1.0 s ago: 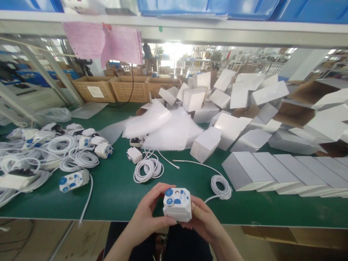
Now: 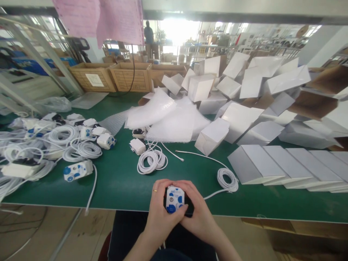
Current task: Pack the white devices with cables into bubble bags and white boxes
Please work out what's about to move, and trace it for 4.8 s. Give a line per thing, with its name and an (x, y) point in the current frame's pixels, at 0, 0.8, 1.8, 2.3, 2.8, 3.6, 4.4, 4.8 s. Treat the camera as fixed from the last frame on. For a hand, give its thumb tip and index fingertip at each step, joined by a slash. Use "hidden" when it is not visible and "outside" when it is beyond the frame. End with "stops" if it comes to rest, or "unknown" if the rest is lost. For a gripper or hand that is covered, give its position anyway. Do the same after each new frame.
white and blue device with cable: (176, 200) (174, 195) (187, 184) (211, 174) (211, 174) (216, 177) (197, 176) (188, 176)
clear bubble bag: hidden hidden hidden hidden hidden (186, 163) (198, 177) (193, 183)
left hand: (180, 203)/(174, 185) (165, 186)/(171, 182) (183, 174)/(184, 179) (156, 139)/(161, 138) (166, 132)/(166, 136) (182, 185)/(184, 185) (209, 213)/(215, 217) (196, 219)/(199, 208)
right hand: (182, 212)/(172, 188) (175, 210)/(178, 181) (189, 194)/(191, 177) (213, 182)/(218, 171) (213, 181)/(218, 171) (215, 187)/(223, 175) unknown

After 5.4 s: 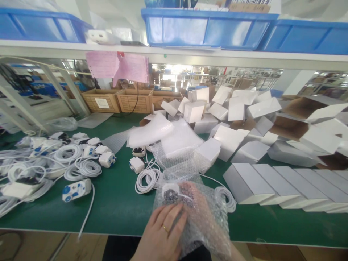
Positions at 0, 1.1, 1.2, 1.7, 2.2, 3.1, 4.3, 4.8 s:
white and blue device with cable: (172, 194) (169, 190) (170, 189) (182, 191) (215, 186) (196, 182) (166, 195) (164, 194)
clear bubble bag: (193, 210) (184, 196) (185, 195) (191, 193) (216, 186) (196, 182) (166, 195) (164, 194)
small white cardboard box: (207, 154) (207, 154) (207, 154) (207, 154) (207, 154) (211, 139) (175, 187) (170, 187)
left hand: (181, 232)/(188, 215) (165, 201)/(165, 210) (169, 198)/(171, 193) (187, 194)/(184, 186) (214, 181)/(212, 175) (205, 147)/(197, 127) (163, 213)/(159, 186) (149, 211)/(148, 192)
right hand: (181, 198)/(178, 186) (185, 201)/(178, 200) (183, 198)/(177, 200) (219, 196)/(216, 187) (209, 197)/(210, 179) (203, 193)/(200, 175) (179, 198)/(171, 193) (183, 237)/(184, 227)

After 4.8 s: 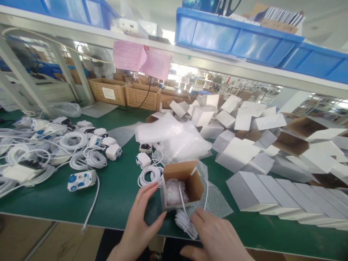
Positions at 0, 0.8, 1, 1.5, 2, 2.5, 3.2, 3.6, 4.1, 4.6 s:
white and blue device with cable: (176, 193) (176, 193) (175, 192) (175, 192) (176, 193) (175, 193) (176, 193) (176, 193) (176, 193) (184, 195)
left hand: (159, 208)/(160, 189) (182, 198)/(182, 192) (179, 193)/(181, 193) (183, 202)/(186, 205) (176, 206)/(174, 212) (172, 203)/(168, 211) (172, 196)/(160, 179) (169, 193)/(162, 179) (170, 191)/(163, 181) (182, 201)/(185, 193)
right hand: (190, 237)/(192, 227) (201, 192)/(195, 187) (199, 192)/(203, 189) (194, 191)/(192, 182) (190, 184)/(183, 181) (183, 191)/(178, 193) (204, 215)/(208, 229) (187, 188)/(188, 188) (184, 180)/(182, 185) (186, 185)/(182, 190)

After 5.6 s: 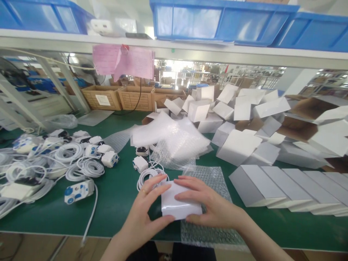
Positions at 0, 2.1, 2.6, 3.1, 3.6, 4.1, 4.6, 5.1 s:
white and blue device with cable: (140, 164) (140, 164) (140, 164) (140, 164) (141, 165) (130, 189) (132, 221) (155, 212)
clear bubble bag: (209, 203) hidden hidden (200, 192) (227, 184) (224, 193) stops
small white cardboard box: (181, 201) (232, 176) (258, 181) (281, 191) stops
row of closed white boxes: (296, 189) (333, 183) outside (301, 186) stops
right hand: (186, 223)/(175, 202) (228, 179)/(237, 169) (263, 182)/(273, 172) (215, 203)/(208, 188) (218, 185)/(212, 177) (170, 199)/(167, 187) (170, 189)/(168, 191) (167, 226)/(157, 195)

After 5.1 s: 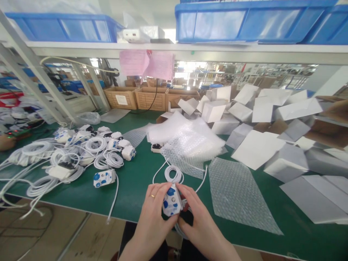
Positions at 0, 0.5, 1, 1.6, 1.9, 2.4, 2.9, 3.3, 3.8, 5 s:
white and blue device with cable: (171, 202) (178, 201) (184, 204) (186, 205) (184, 212) (184, 211) (181, 206) (181, 208) (181, 206) (170, 202)
left hand: (170, 205)/(174, 186) (182, 203)/(173, 184) (182, 210)/(176, 198) (176, 216)/(176, 194) (177, 219)/(178, 196) (179, 219)/(179, 195) (177, 219)/(178, 191) (187, 217)/(178, 192) (187, 213)/(180, 193) (169, 197)/(169, 189)
right hand: (182, 215)/(173, 186) (181, 211)/(185, 190) (196, 208)/(185, 187) (185, 221)/(183, 190) (187, 229)/(179, 198) (182, 226)/(182, 197) (180, 222)/(181, 191) (182, 224)/(182, 193) (184, 220)/(182, 193) (177, 218)/(182, 186)

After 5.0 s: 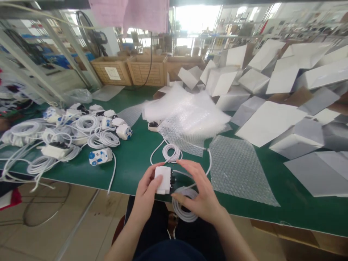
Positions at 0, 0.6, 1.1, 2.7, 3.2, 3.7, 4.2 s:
white and blue device with cable: (164, 180) (196, 185) hidden hidden (203, 156) (207, 161) (237, 170)
clear bubble bag: (239, 169) (239, 169) (229, 165) (228, 182) (222, 171) (224, 168) (245, 171)
left hand: (164, 175)/(165, 167) (183, 157)/(193, 175) (222, 188)/(222, 190) (209, 183)/(210, 188) (204, 172)/(207, 175) (208, 166)/(212, 154) (243, 173)/(231, 173)
right hand: (171, 194)/(176, 165) (201, 196)/(204, 171) unknown

